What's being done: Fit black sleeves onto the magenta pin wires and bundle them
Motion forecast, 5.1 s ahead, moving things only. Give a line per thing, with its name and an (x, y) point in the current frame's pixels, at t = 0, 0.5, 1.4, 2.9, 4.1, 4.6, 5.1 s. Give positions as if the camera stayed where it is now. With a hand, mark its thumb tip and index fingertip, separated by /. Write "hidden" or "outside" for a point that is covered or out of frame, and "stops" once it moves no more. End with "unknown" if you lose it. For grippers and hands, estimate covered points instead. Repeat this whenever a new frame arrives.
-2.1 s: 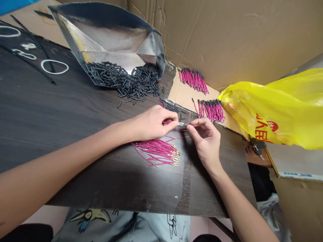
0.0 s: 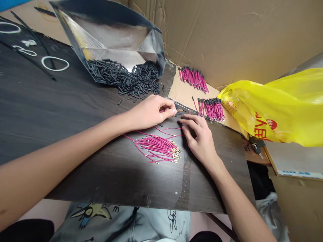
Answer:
small bunch of magenta pin wires: (166, 110) (167, 110) (167, 112) (166, 113) (169, 118) stops
left hand: (177, 114)/(172, 118) (178, 114)/(173, 120) (178, 115)/(173, 121) (176, 118)/(170, 124) (180, 125)/(178, 129) (183, 123)/(178, 129) (182, 122)/(178, 127)
right hand: (185, 127)/(179, 122) (189, 119)/(187, 122) (180, 121)/(179, 124) (187, 119)/(185, 118) (185, 127)/(185, 124) (187, 124)/(185, 122) (188, 123)/(186, 119)

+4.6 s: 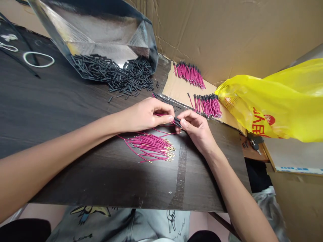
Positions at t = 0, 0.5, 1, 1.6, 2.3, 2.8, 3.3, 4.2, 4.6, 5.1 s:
small bunch of magenta pin wires: (162, 116) (161, 114) (162, 117) (172, 114) (168, 117) (170, 111) (165, 110) (199, 97) (195, 79) (191, 78)
left hand: (176, 121)/(171, 128) (175, 120)/(172, 125) (174, 122)/(168, 128) (185, 111)/(183, 117) (178, 112)/(178, 116) (183, 106)/(179, 112) (177, 104)/(176, 109) (168, 95)/(176, 92) (156, 91)/(164, 92) (155, 96)/(163, 96)
right hand: (180, 122)/(179, 120) (181, 121)/(179, 116) (180, 118)/(179, 117) (171, 121)/(170, 122) (170, 126)/(165, 121) (167, 121)/(162, 121) (166, 117)/(164, 117) (197, 90)/(196, 93) (201, 79)/(198, 78) (196, 78)/(196, 77)

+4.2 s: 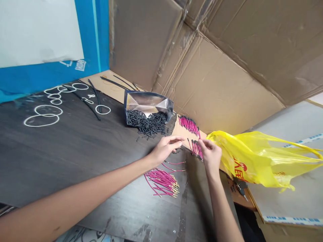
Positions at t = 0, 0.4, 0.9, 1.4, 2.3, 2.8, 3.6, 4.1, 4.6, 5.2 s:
small bunch of magenta pin wires: (199, 144) (194, 128) (192, 128) hidden hidden hidden hidden hidden hidden hidden
small bunch of magenta pin wires: hidden hidden hidden (171, 161) (178, 157) (181, 155) (186, 155) (178, 147) (178, 158) (183, 156)
left hand: (183, 143)/(187, 140) (176, 139)/(179, 140) (173, 141)/(178, 141) (169, 147)/(171, 148) (175, 147)/(172, 149) (181, 148)/(177, 151) (185, 157)/(185, 158) (180, 148)/(179, 150) (182, 156)/(178, 160) (182, 156)/(180, 159)
right hand: (198, 139)/(197, 141) (198, 129)/(196, 127) (195, 129)/(195, 128) (191, 160)/(186, 156) (185, 158)/(184, 160) (187, 158)/(186, 158) (191, 158)/(188, 159) (181, 168)/(180, 165) (183, 163)/(182, 166) (189, 159)/(190, 155)

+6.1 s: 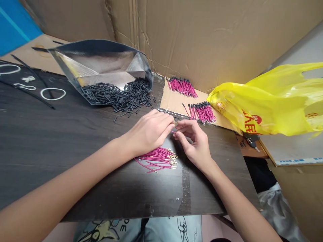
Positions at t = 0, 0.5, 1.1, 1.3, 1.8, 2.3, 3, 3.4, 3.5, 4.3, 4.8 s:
small bunch of magenta pin wires: (172, 129) (170, 124) (173, 128) (174, 128) (174, 129) (168, 130) (168, 130) (170, 130) (169, 131) (155, 110) (155, 113)
left hand: (173, 126)/(171, 129) (171, 121)/(170, 127) (174, 129)/(175, 131) (176, 129)/(176, 131) (175, 129)/(174, 131) (179, 131)/(178, 134) (177, 132)/(177, 137) (176, 132)/(176, 138) (177, 134)/(176, 139) (162, 109)/(161, 117) (163, 112)/(161, 119)
right hand: (179, 134)/(179, 125) (182, 129)/(182, 129) (181, 130)/(175, 127) (180, 130)/(174, 128) (181, 130)/(175, 127) (182, 128)/(180, 127) (179, 131)/(179, 132) (183, 129)/(179, 131) (182, 129)/(179, 131) (177, 127)/(174, 130) (170, 125)/(168, 126)

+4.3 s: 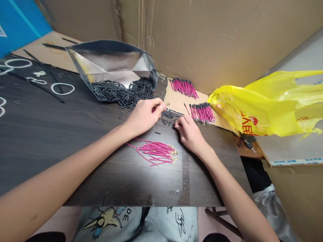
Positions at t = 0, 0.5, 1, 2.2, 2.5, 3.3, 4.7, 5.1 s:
small bunch of magenta pin wires: (158, 108) (158, 110) (160, 116) stops
left hand: (166, 106)/(164, 114) (166, 109)/(164, 116) (169, 118)/(164, 123) (168, 119)/(163, 124) (168, 119)/(162, 124) (168, 119)/(163, 125) (168, 121)/(162, 128) (168, 122)/(161, 127)
right hand: (178, 125)/(175, 128) (172, 122)/(169, 123) (176, 121)/(174, 123) stops

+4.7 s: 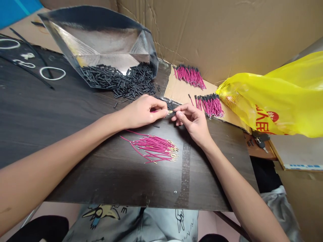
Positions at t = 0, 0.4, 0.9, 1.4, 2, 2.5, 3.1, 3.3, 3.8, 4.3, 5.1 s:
small bunch of magenta pin wires: (159, 110) (160, 111) (160, 110) (163, 110) (164, 111) stops
left hand: (168, 115)/(161, 121) (168, 115)/(159, 121) (170, 113)/(162, 121) (172, 114)/(169, 121) (173, 115)/(167, 121) (174, 116)/(166, 123) (175, 116)/(165, 124) (176, 116)/(166, 124) stops
right hand: (175, 112)/(175, 113) (176, 113)/(175, 115) (176, 114)/(175, 113) (178, 112)/(175, 115) (182, 109)/(179, 112) (184, 106)/(182, 114) (184, 108)/(183, 114) (184, 108)/(183, 114) (182, 109)/(181, 116) (180, 110)/(178, 114) (182, 111)/(183, 119)

